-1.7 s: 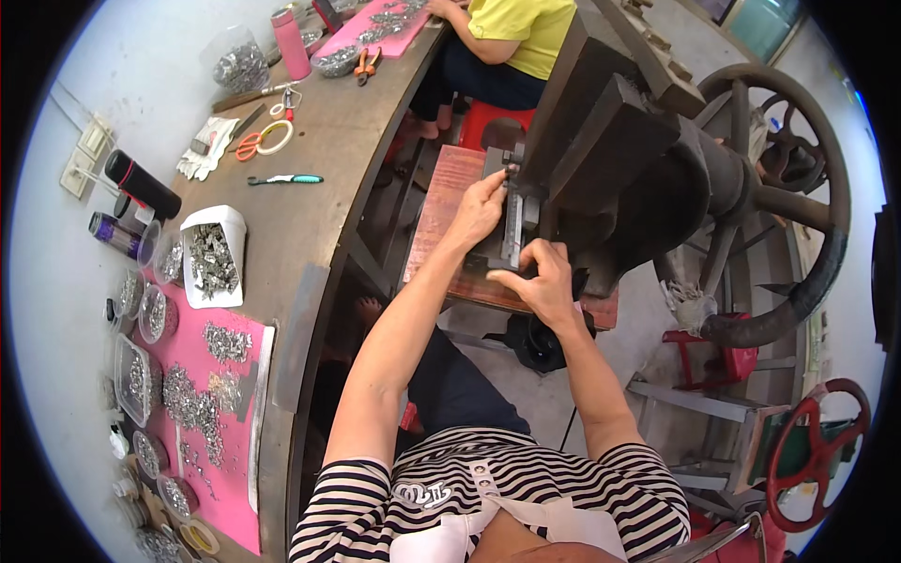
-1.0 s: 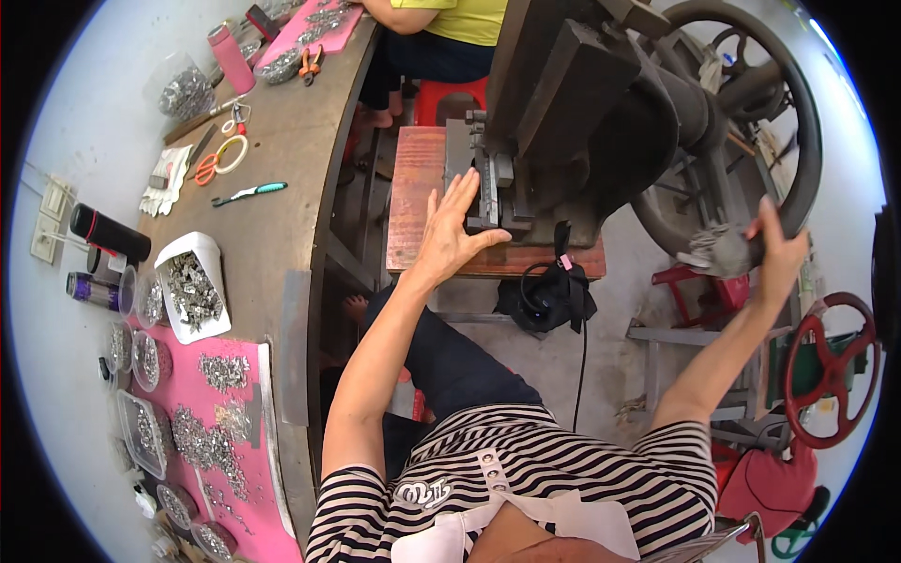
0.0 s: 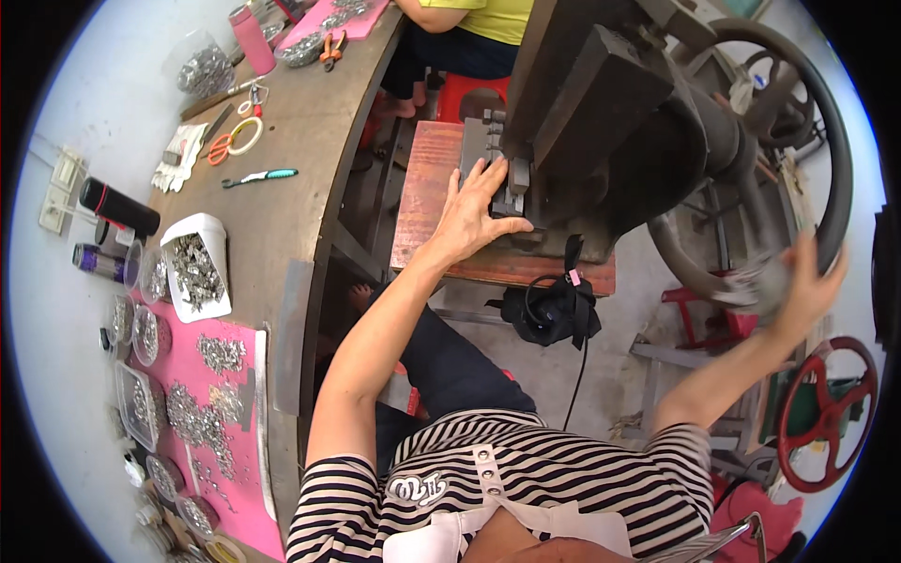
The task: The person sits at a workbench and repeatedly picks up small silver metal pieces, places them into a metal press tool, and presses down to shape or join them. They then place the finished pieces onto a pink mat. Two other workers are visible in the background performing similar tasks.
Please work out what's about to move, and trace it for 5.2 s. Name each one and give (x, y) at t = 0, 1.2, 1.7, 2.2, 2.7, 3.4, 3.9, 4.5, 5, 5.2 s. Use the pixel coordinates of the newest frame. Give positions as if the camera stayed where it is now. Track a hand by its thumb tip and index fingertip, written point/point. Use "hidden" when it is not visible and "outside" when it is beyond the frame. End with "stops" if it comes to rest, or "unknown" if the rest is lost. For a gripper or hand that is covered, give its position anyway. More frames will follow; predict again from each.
dark metal jig bar: (507, 191) (305, 385) (273, 450) (268, 459) (271, 467) (273, 455) (263, 453) stops
large black press handwheel: (739, 152) (694, 257) stops
left hand: (529, 234)/(501, 162) (313, 402)/(292, 392) (278, 463)/(264, 456) (290, 483)/(275, 483) (296, 485)/(275, 490) (292, 467)/(263, 475) (259, 443)/(247, 442) (234, 375)/(230, 373) (240, 366)/(237, 366) (237, 399)/(235, 397)
right hand: (806, 228)/(822, 228) (339, 355)/(305, 347) (294, 441)/(262, 431) (292, 439)/(251, 419) (288, 440)/(262, 426) (187, 273)/(178, 269) (255, 352)/(250, 354) (256, 354)/(251, 353) (253, 357)/(252, 352) (255, 354)/(255, 346)

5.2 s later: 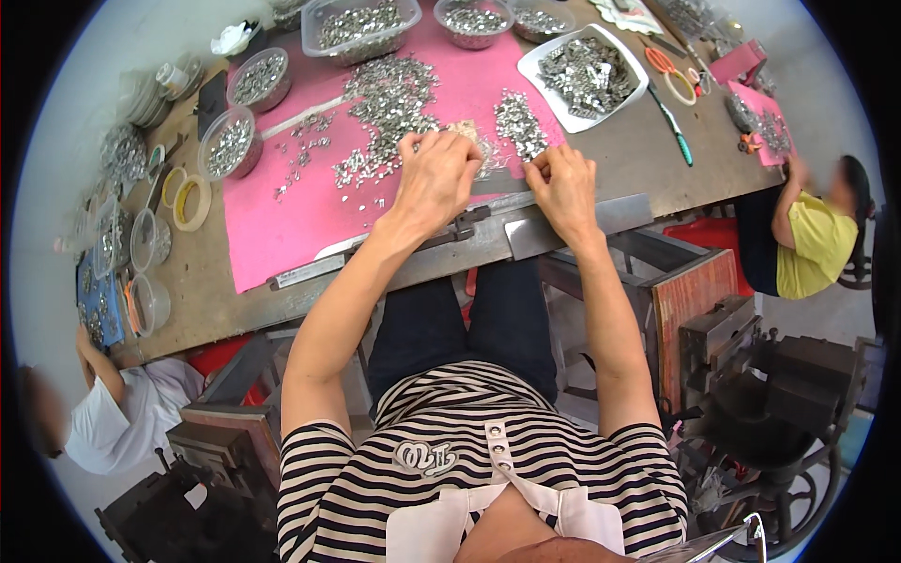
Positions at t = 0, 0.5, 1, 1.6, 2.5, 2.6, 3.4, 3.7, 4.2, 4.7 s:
dark metal jig bar: (442, 231) (441, 231) (440, 231) (443, 230) (437, 232) (437, 232) (407, 241) (348, 264) stops
left hand: (474, 163)/(475, 160) (439, 227)/(438, 220) (436, 228)/(434, 218) (493, 153)/(495, 145) (428, 220)/(426, 215) (426, 224)/(424, 219) (419, 220)/(408, 199) (349, 214)/(346, 208) (368, 206)/(365, 201) (355, 208)/(352, 205)
right hand: (525, 169)/(536, 168) (466, 219)/(471, 213) (493, 205)/(493, 197) (537, 176)/(539, 172) (472, 216)/(476, 209) (462, 221)/(467, 214) (459, 217)/(453, 210) (430, 204)/(428, 200) (414, 200)/(417, 195) (408, 238)/(406, 233)

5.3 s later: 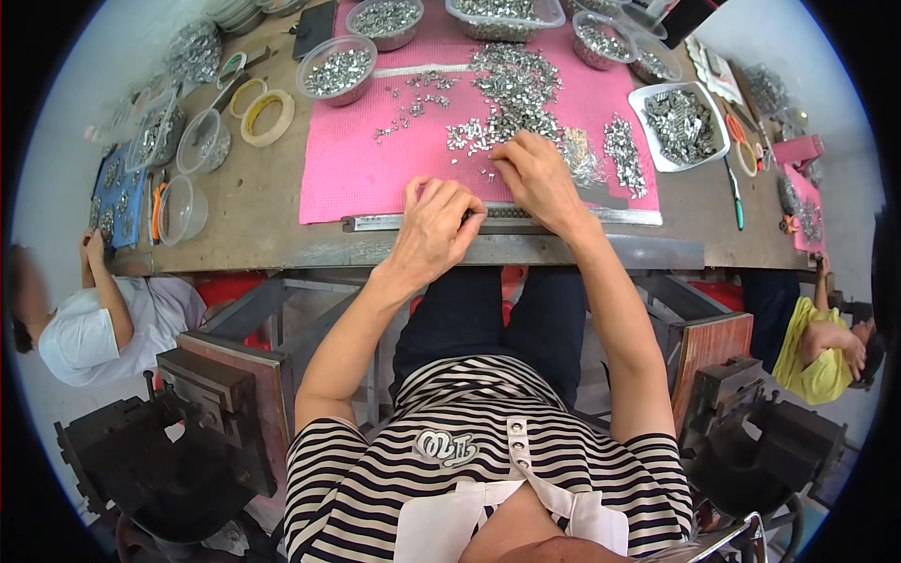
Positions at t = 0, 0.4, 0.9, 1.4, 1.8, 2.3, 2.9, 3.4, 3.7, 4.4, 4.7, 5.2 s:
left hand: (476, 215)/(474, 209) (469, 204)/(467, 197) (448, 160)/(446, 156) (463, 186)/(462, 181) (490, 217)/(488, 211) (483, 204)/(484, 196) (450, 197)/(453, 176) (453, 160)/(451, 154) (456, 162)/(453, 157) (498, 221)/(498, 213) (450, 158)/(444, 154) (448, 151)/(437, 150)
right hand: (499, 164)/(499, 159) (491, 154)/(493, 151) (495, 213)/(500, 209) (503, 212)/(503, 206) (516, 194)/(515, 188) (483, 154)/(481, 146) (477, 155)/(483, 151) (488, 158)/(488, 153) (486, 158)/(489, 154) (517, 222)/(519, 215) (500, 180)/(503, 175) (469, 156)/(474, 152)

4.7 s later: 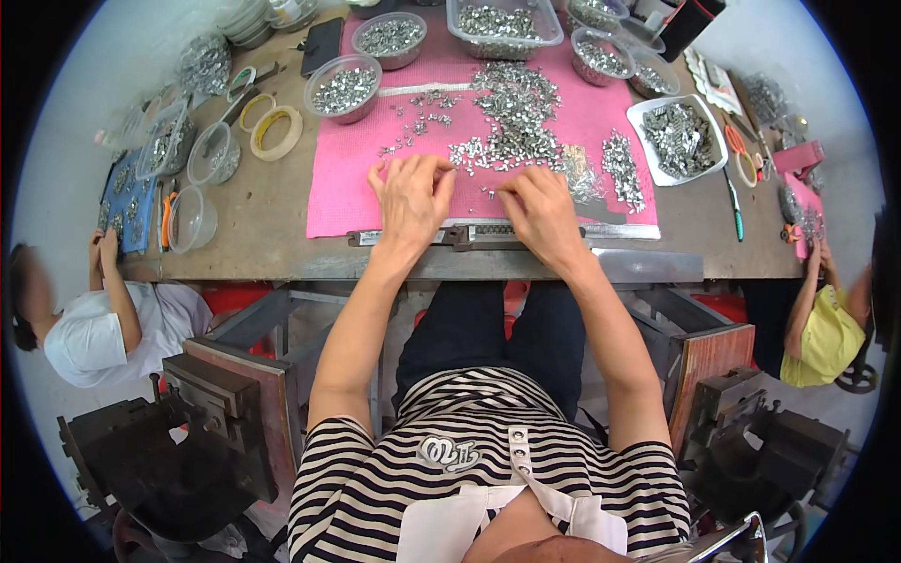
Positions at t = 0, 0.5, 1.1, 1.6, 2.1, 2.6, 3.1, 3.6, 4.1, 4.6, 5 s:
left hand: (453, 175)/(447, 171) (451, 168)/(441, 167) (508, 232)/(508, 224) (505, 232)/(507, 217) (468, 215)/(466, 191) (465, 179)/(463, 171) (452, 177)/(450, 172) (464, 185)/(463, 180) (473, 193)/(474, 186) (479, 209)/(478, 199) (475, 204)/(478, 185)
right hand: (501, 197)/(504, 192) (472, 173)/(477, 169) (529, 234)/(534, 229) (530, 229)/(526, 217) (503, 203)/(490, 186) (502, 182)/(499, 176) (511, 189)/(515, 186) (532, 234)/(537, 230) (528, 207)/(536, 207) (522, 181)/(527, 179) (500, 156)/(496, 140)

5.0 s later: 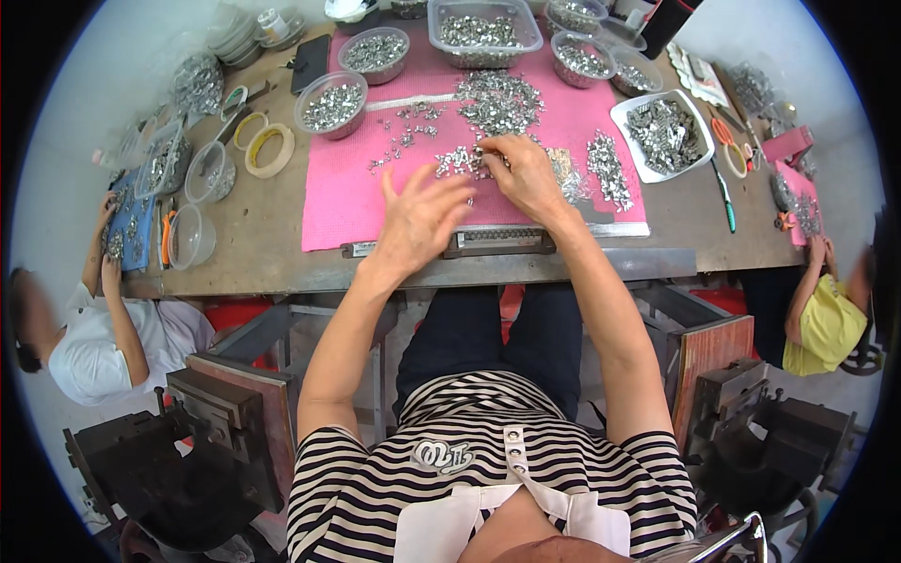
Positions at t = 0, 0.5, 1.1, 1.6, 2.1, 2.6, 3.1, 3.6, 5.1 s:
left hand: (464, 212)/(467, 193) (497, 210)/(485, 170) (498, 231)/(492, 205) (495, 198)/(493, 192) (496, 201)/(492, 197) (499, 217)/(496, 212) (506, 236)/(504, 230) (512, 237)/(506, 227) (506, 208)/(508, 183)
right hand: (486, 163)/(482, 148) (515, 209)/(503, 191) (530, 210)/(519, 197) (523, 198)/(523, 189) (529, 217)/(530, 212) (523, 218)/(523, 211) (524, 213)/(529, 210) (523, 216)/(523, 213) (539, 210)/(535, 200)

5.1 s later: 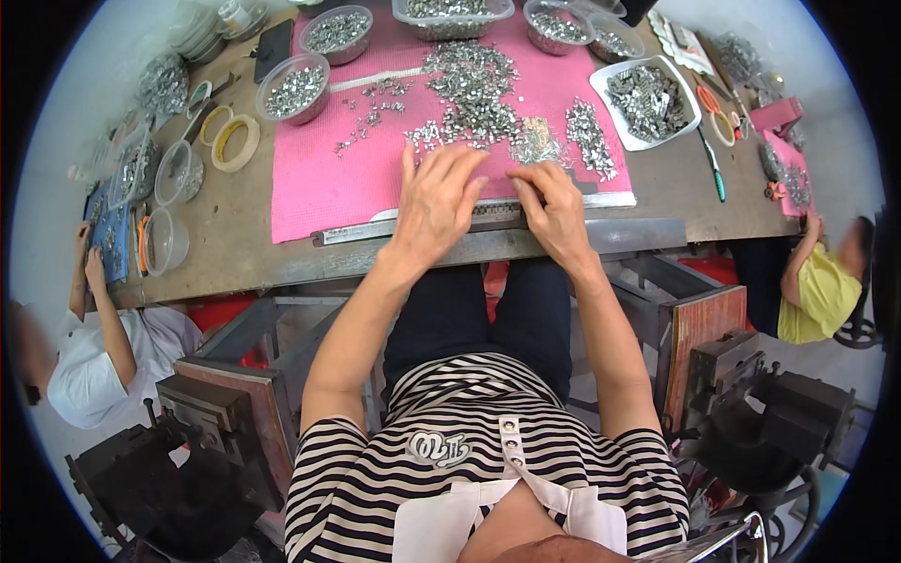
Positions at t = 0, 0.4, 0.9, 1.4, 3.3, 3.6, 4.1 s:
dark metal jig bar: (490, 215) (490, 215) (490, 215) (490, 215) (443, 220) (451, 218) (464, 217)
left hand: (481, 182)/(482, 156) (463, 207)/(467, 181) (457, 185)/(452, 177) (451, 186)/(450, 180) (442, 218)/(440, 208) (446, 217)/(443, 205) (452, 220)/(450, 211)
right hand: (517, 182)/(512, 172) (509, 198)/(499, 183) (481, 178)/(484, 171) (497, 175)/(502, 173) (464, 214)/(466, 208) (480, 199)/(478, 191) (495, 164)/(502, 160)

